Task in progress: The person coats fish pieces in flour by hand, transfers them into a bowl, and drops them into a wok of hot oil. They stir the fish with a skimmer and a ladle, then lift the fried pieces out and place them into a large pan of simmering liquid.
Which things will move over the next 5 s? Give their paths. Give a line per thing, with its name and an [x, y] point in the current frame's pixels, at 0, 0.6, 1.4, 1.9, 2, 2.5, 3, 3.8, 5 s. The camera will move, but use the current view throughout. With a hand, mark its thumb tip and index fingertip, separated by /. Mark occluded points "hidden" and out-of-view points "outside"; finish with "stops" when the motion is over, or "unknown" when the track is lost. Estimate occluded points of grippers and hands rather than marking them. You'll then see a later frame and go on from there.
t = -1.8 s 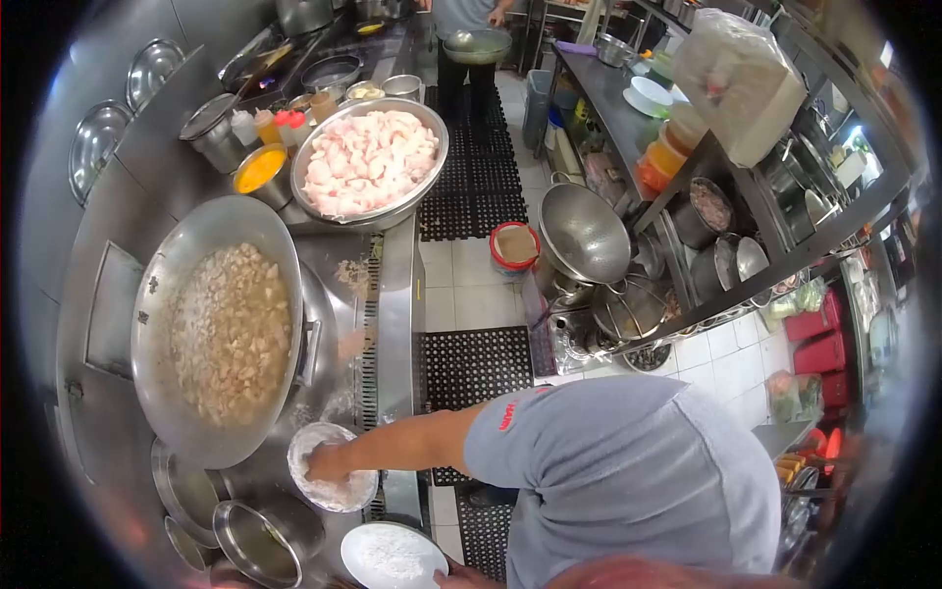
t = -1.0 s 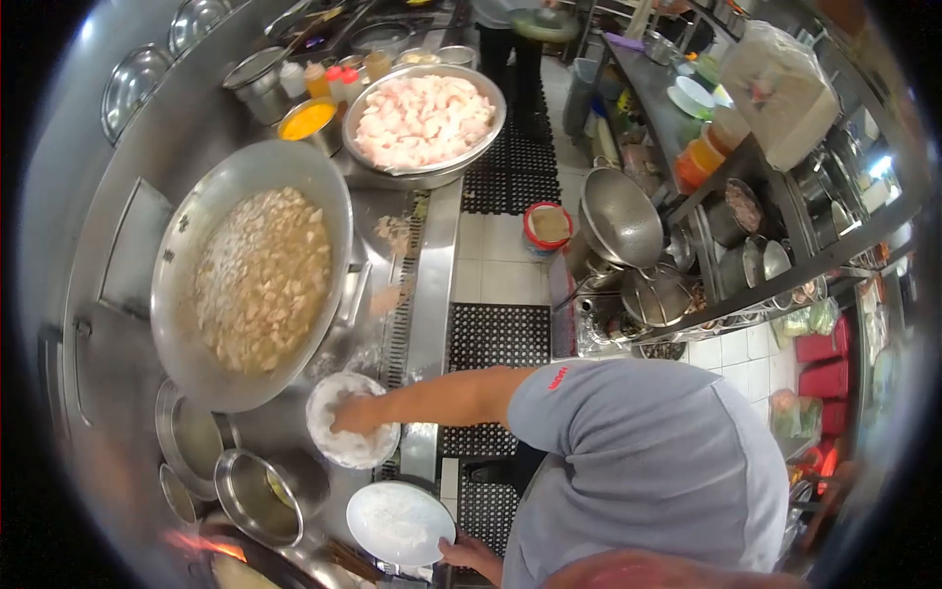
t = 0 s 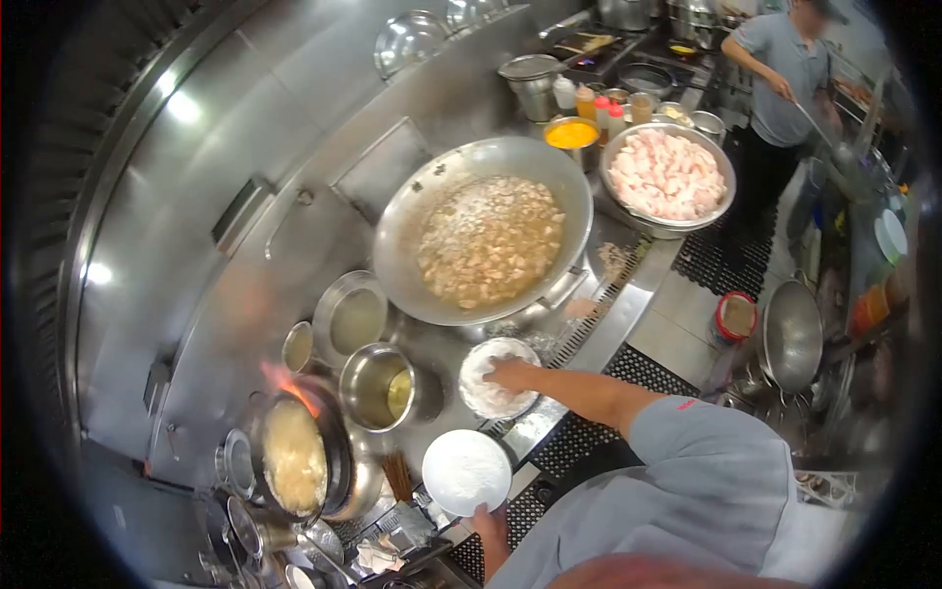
white bowl: [467, 473] [475, 470] [474, 470] [454, 453] [456, 460] [473, 471] [485, 471] [485, 487] [642, 270]
handful of fish pieces: [496, 383] [505, 381] [500, 375] [438, 407] [426, 434] [474, 478] [493, 476] [487, 490] [644, 272]
left hand: [497, 507]/[483, 489] [497, 504]/[478, 494] [489, 502]/[484, 492] [466, 491]/[465, 478] [469, 493]/[469, 477] [488, 511]/[468, 497] [508, 499]/[497, 493] [504, 523]/[497, 505] [652, 312]/[641, 299]
right hand: [507, 391]/[482, 379] [503, 385]/[482, 370] [507, 382]/[491, 369] [439, 425]/[430, 409] [429, 449]/[419, 431] [517, 376]/[508, 356] [513, 368]/[494, 361] [500, 447]/[490, 435] [648, 204]/[640, 189]

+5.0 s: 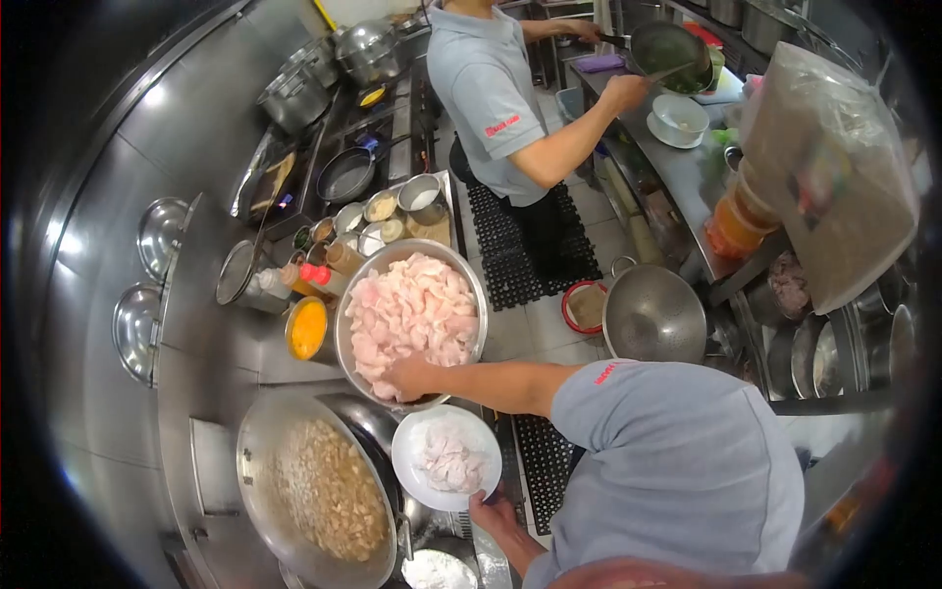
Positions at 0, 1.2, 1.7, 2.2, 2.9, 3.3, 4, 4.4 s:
white bowl: [446, 458] [442, 450] [464, 481] [482, 490] [469, 558] stops
handful of fish pieces: [449, 458] [443, 450] [468, 483] [488, 490] [476, 555] stops
handful of fish pieces: hidden [411, 375] [402, 301] [422, 378] [406, 483] [409, 476] stops
left hand: [483, 493]/[468, 476] [478, 487]/[460, 470] [500, 512]/[485, 501] [520, 494]/[509, 495] [501, 557]/[491, 556] [496, 551]/[491, 549] stops
right hand: [402, 390]/[385, 378] [399, 380]/[385, 372] [392, 297]/[387, 299] [411, 367]/[408, 376] [390, 482]/[372, 471] [390, 476]/[381, 482] [416, 479]/[397, 488] [409, 475]/[391, 483]

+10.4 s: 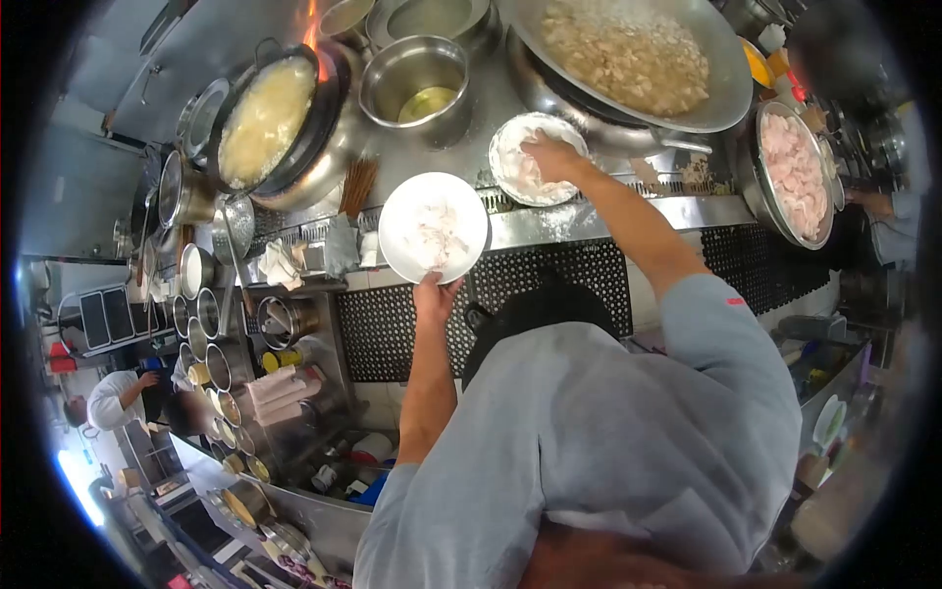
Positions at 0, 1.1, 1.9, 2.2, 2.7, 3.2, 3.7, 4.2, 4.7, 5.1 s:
handful of fish pieces: [536, 166] [539, 166] [537, 167] [536, 161] [533, 163] [533, 157] [527, 143] [428, 233] [447, 227] [447, 230]
right hand: [547, 169]/[522, 148] [532, 161]/[519, 133] [538, 166]/[521, 134] [531, 155]/[523, 127] [532, 166]/[518, 133] [529, 176]/[515, 140] [528, 147]/[523, 116] [443, 246]/[426, 217] [477, 199]/[464, 173] [543, 178]/[534, 158]

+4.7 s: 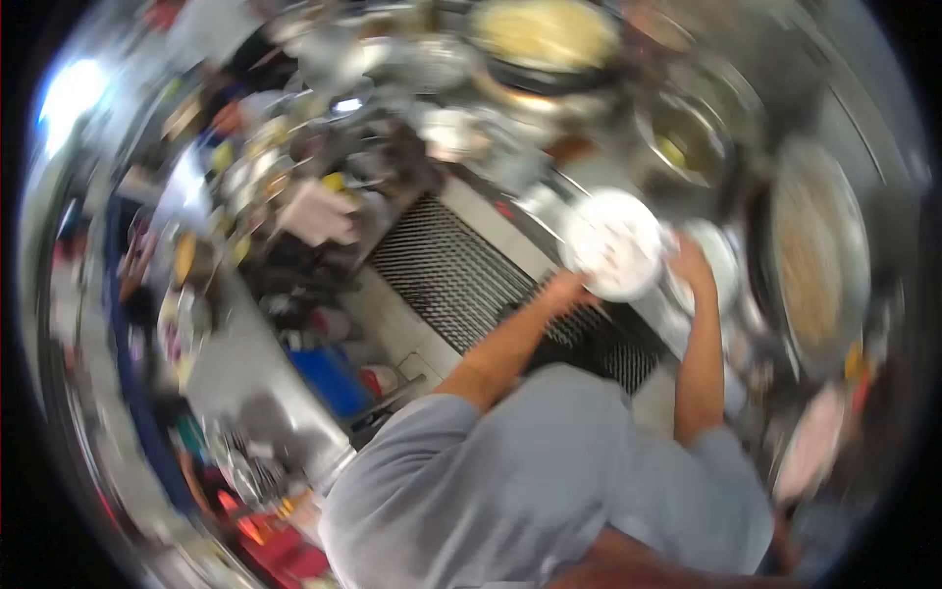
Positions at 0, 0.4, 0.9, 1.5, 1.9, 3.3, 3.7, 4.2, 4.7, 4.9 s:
white bowl: [611, 244] [613, 244] [612, 244] [604, 258] [617, 330] [773, 428] [750, 413] [641, 337] [597, 277] [602, 272]
handful of fish pieces: [612, 246] [613, 248] [613, 248] [607, 265] [617, 337] [773, 430] [751, 415] [644, 340] [601, 279] [605, 274]
handful of fish pieces: hidden hidden hidden hidden hidden [816, 420] [833, 440] [845, 330] [718, 274] [722, 282]
left hand: [589, 274]/[590, 265] [592, 279]/[592, 265] [593, 279]/[592, 266] [573, 290]/[581, 281] [585, 368]/[589, 348] [751, 440]/[755, 424] [723, 427]/[729, 410] [604, 371]/[614, 351] [578, 318]/[581, 300] [587, 315]/[589, 296]
right hand: [660, 255]/[667, 228] [701, 287]/[707, 268] [700, 259]/[705, 233] [752, 353]/[757, 342] [806, 445]/[824, 439] [826, 417]/[826, 408] [846, 439]/[846, 427] [865, 341]/[861, 309] [726, 275]/[733, 260] [729, 281]/[731, 266]

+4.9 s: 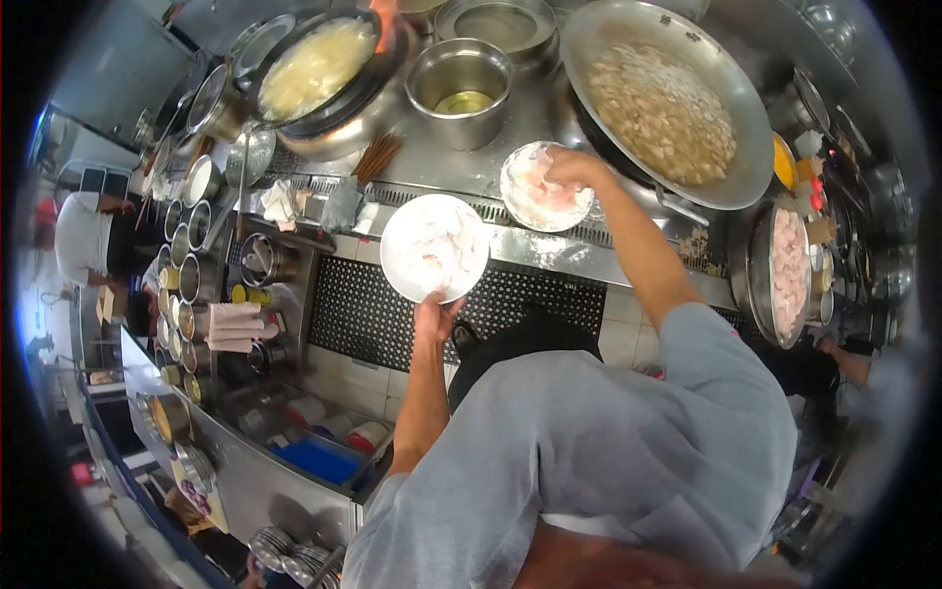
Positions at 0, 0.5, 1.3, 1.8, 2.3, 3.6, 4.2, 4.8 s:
handful of fish pieces: [546, 183] [544, 196] [548, 194] [546, 192] [542, 202] stops
right hand: [549, 177]/[549, 163] [517, 174]/[518, 163] [538, 184]/[535, 161] [547, 191]/[540, 165] [546, 193]/[541, 165] [535, 212]/[521, 182] [534, 191]/[525, 161] [542, 207]/[525, 175]

